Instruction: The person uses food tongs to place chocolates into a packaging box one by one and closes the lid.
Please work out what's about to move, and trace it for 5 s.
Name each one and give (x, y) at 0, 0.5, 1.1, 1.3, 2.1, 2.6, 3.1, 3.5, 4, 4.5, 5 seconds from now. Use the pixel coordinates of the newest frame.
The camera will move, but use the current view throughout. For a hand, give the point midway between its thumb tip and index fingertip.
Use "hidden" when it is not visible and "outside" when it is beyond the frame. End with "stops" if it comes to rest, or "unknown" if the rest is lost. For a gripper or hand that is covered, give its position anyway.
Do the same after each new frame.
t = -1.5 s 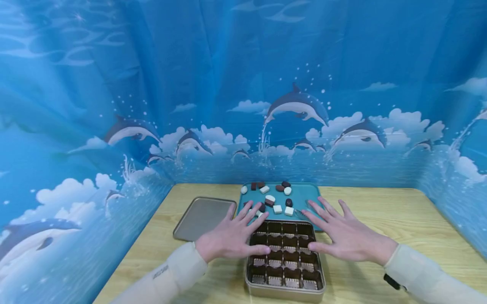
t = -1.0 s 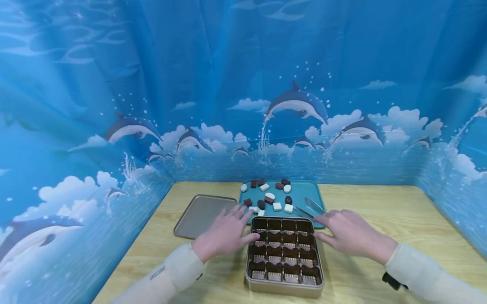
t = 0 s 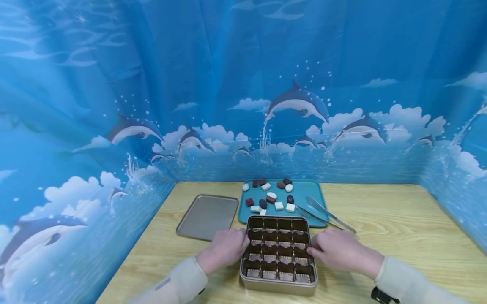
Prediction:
metal food tongs: (325, 215) (325, 215) (325, 215) (321, 214) (316, 216) (311, 214) (309, 212) (308, 212) (312, 207) (316, 223) (311, 216)
white rectangular chocolate: (290, 208) (290, 208) (290, 208) (290, 208) (290, 208) (290, 208) (290, 208) (291, 207) (292, 200) (294, 217) (294, 230)
right hand: (314, 256) (308, 255) (322, 222) (325, 218) (324, 222) (316, 220) (309, 217) (308, 214) (313, 210) (318, 225) (312, 217)

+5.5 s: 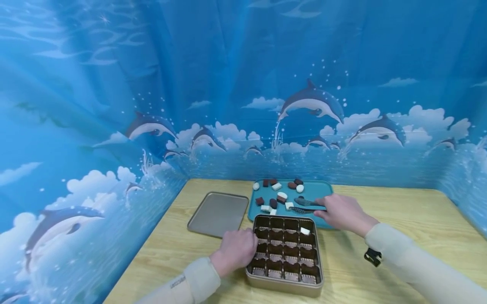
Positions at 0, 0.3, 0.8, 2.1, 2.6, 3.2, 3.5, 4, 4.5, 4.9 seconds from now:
metal food tongs: (314, 206) (311, 206) (307, 207) (312, 217) (314, 223) (296, 208) (290, 204) (283, 205) (281, 204) (287, 202)
white rectangular chocolate: (289, 205) (289, 205) (289, 205) (292, 214) (293, 221) (291, 230) stops
right hand: (313, 209) (309, 208) (305, 209) (313, 218) (314, 224) (298, 210) (291, 207) (284, 209) (288, 210) (291, 206)

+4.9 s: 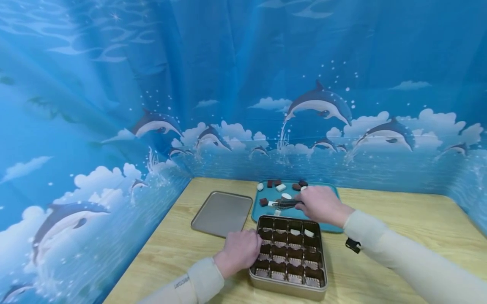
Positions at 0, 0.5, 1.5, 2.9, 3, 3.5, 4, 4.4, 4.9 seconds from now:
metal food tongs: (291, 203) (297, 213) (297, 205) (293, 211) (293, 211) (291, 208) (288, 213) (288, 214) (294, 206)
white rectangular chocolate: (272, 203) (275, 213) (281, 230) stops
white rectangular chocolate: (277, 213) (277, 213) (277, 213) (277, 212) (277, 212) (274, 205) (267, 211) (267, 226) (267, 226)
right hand: (295, 208) (300, 215) (300, 208) (296, 217) (295, 216) (294, 209) (290, 212) (288, 216) (296, 208)

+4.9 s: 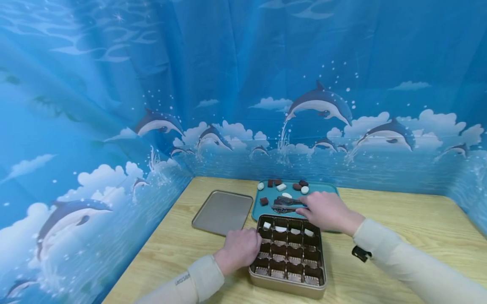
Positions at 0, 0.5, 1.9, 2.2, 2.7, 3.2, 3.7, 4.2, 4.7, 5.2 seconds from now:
metal food tongs: (294, 205) (309, 199) (319, 202) (320, 202) (329, 213) (333, 233) (331, 236) (326, 222) (311, 204) (303, 202)
dark oval chocolate: hidden (305, 203) (306, 200) (305, 200) (308, 212) (310, 233) (310, 238) (311, 248) stops
right hand: (296, 207) (313, 200) (321, 208) (323, 205) (332, 216) (336, 236) (335, 240) (327, 225) (313, 207) (306, 205)

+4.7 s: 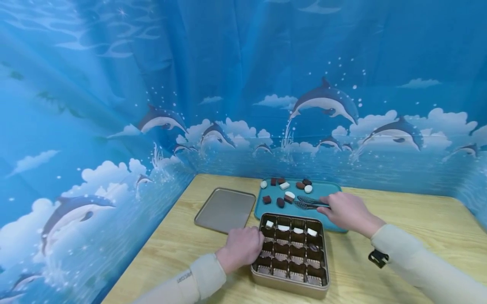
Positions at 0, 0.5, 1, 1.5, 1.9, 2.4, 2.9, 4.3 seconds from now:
metal food tongs: (314, 203) (306, 201) (303, 202) (317, 207) (314, 208) (317, 205) (319, 219) (304, 207)
brown rectangular chocolate: (288, 199) (288, 199) (288, 199) (299, 207) (299, 206) (301, 203) (299, 216) (299, 241)
right hand: (317, 207) (310, 204) (308, 206) (320, 213) (316, 213) (319, 210) (323, 223) (305, 210)

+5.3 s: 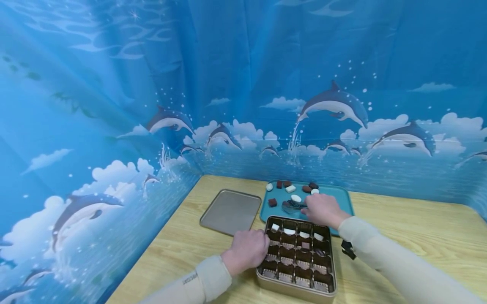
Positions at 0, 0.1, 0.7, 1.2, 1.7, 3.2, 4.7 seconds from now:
metal food tongs: (299, 207) (299, 207) (303, 208) (304, 208) (307, 221) (292, 204) (286, 204)
dark oval chocolate: (286, 205) (286, 205) (288, 206) (288, 206) (289, 218) (287, 244) (287, 244)
right hand: (306, 214) (306, 215) (308, 216) (306, 211) (310, 223) (298, 212) (293, 209)

